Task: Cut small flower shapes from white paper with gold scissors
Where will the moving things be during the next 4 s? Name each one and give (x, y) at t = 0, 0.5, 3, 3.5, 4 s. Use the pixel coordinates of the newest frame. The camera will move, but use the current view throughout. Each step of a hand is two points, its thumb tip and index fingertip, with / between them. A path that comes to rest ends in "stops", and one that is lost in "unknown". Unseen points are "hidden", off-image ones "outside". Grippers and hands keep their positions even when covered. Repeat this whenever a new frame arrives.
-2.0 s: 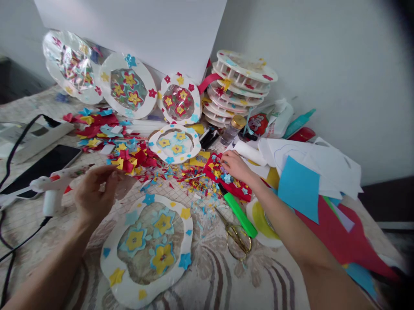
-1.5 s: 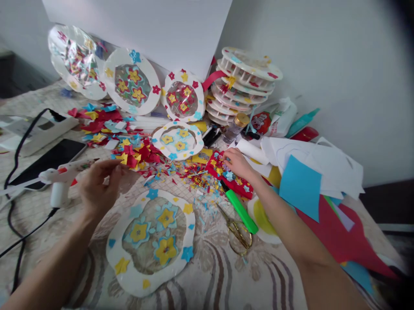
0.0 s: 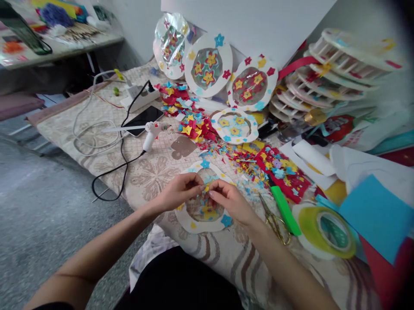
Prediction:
tiny yellow paper cutout: (206, 188) (195, 181) (198, 182) (195, 182) (186, 178)
left hand: (207, 189)/(203, 191) (195, 179)/(192, 183) unknown
right hand: (210, 192)/(209, 192) (202, 189)/(190, 183) (202, 185)/(198, 186) (199, 184)/(196, 186) (189, 179)/(185, 183)

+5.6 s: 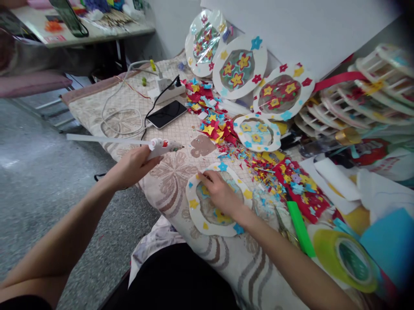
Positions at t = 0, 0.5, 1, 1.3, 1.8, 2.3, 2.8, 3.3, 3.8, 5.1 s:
white paper ring with clear window and flowers: (213, 202) (213, 202) (213, 202) (213, 202) (213, 202) (213, 202) (218, 198) (219, 200) (219, 199) (246, 169)
white hot glue gun: (158, 146) (168, 140) (175, 135) (179, 132) stops
left hand: (160, 159)/(151, 162) (170, 152)/(165, 153) unknown
right hand: (208, 185)/(195, 178) (219, 182)/(207, 172) (251, 201)/(242, 192) (256, 210)/(250, 207) (259, 211)/(254, 209) (259, 210)/(255, 208) (260, 211)/(256, 208) (265, 209)/(260, 207) (262, 207)/(259, 209) (285, 209)/(274, 206)

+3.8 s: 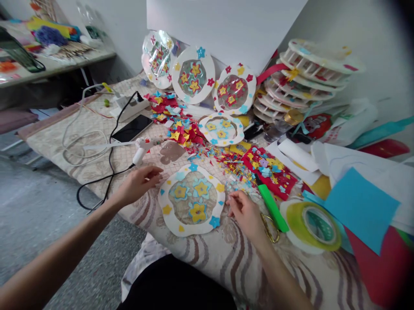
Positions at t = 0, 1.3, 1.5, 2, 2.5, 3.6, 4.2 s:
white paper ring with clear window and flowers: (191, 200) (211, 165) (210, 174) (209, 181) (210, 182) (215, 175) (204, 174)
left hand: (162, 178)/(164, 173) (185, 158)/(185, 154) (184, 164)/(185, 159) (182, 171)/(183, 165) (183, 172)/(183, 166) (184, 168)/(185, 164) (176, 167)/(176, 162)
right hand: (230, 198)/(229, 200) (249, 194)/(242, 194) (244, 196)/(239, 199) (250, 194)/(241, 203) (254, 194)/(245, 202) (218, 222)/(220, 219) (226, 211)/(222, 221)

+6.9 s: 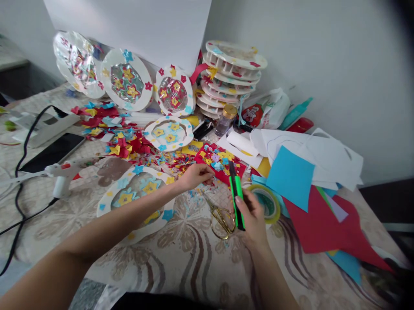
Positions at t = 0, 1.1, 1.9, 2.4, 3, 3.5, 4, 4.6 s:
white paper ring with clear window and flowers: (136, 196) (136, 196) (136, 196) (136, 196) (136, 196) (136, 196) (136, 196) (140, 204)
green utility knife: (237, 195) (249, 194) (220, 209) (216, 209) (219, 199) (226, 198) (247, 196) (268, 194)
left hand: (212, 176)/(213, 178) (198, 166)/(197, 170) (206, 225)/(212, 228) (202, 220)/(209, 220) (202, 221)/(208, 221) (200, 222)/(206, 220) (98, 207)/(98, 197) (108, 196)/(105, 196)
right hand: (237, 198)/(237, 192) (248, 196)/(247, 192) (219, 205)/(214, 208) (216, 214)/(210, 205) (217, 212)/(214, 200) (220, 207)/(219, 202) unknown

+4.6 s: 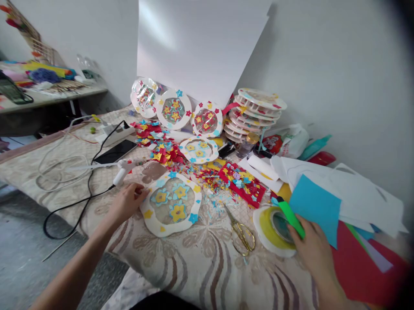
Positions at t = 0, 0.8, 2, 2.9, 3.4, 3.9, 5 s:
white paper ring with clear window and flowers: (171, 202) (171, 203) (191, 164) (199, 150) stops
smartphone: (116, 152) (116, 152) (116, 152) (116, 152) (123, 147) (125, 148) (122, 152)
left hand: (150, 190)/(144, 190) (150, 192)/(146, 193) (170, 157)/(168, 158) (135, 148)/(136, 137) (124, 157)/(120, 145) (128, 156)/(121, 144) (122, 160)/(112, 146)
right hand: (290, 224)/(295, 213) (242, 225)/(238, 214) (207, 225)/(201, 226) (206, 228)/(200, 230) unknown

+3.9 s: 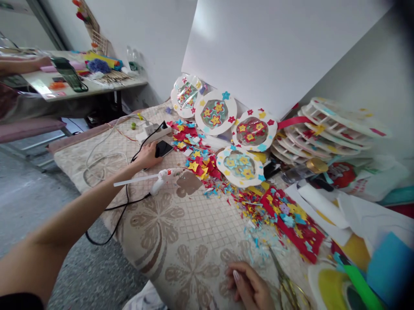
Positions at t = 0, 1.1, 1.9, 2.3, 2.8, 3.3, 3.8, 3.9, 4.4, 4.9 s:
white hot glue gun: (162, 177) (164, 179) (191, 222) (185, 207) (183, 205) (191, 220) (201, 223) (200, 223) (199, 220) (199, 218)
smartphone: (162, 149) (157, 153) (162, 170) (159, 174) stops
left hand: (164, 159)/(159, 145) (158, 162)/(150, 146) (161, 181)/(150, 161) (144, 181)/(142, 170) (171, 218)/(169, 217) (175, 240)/(182, 231) (140, 181)/(133, 170) (143, 180)/(129, 167) (148, 182)/(123, 165) (149, 184)/(124, 166)

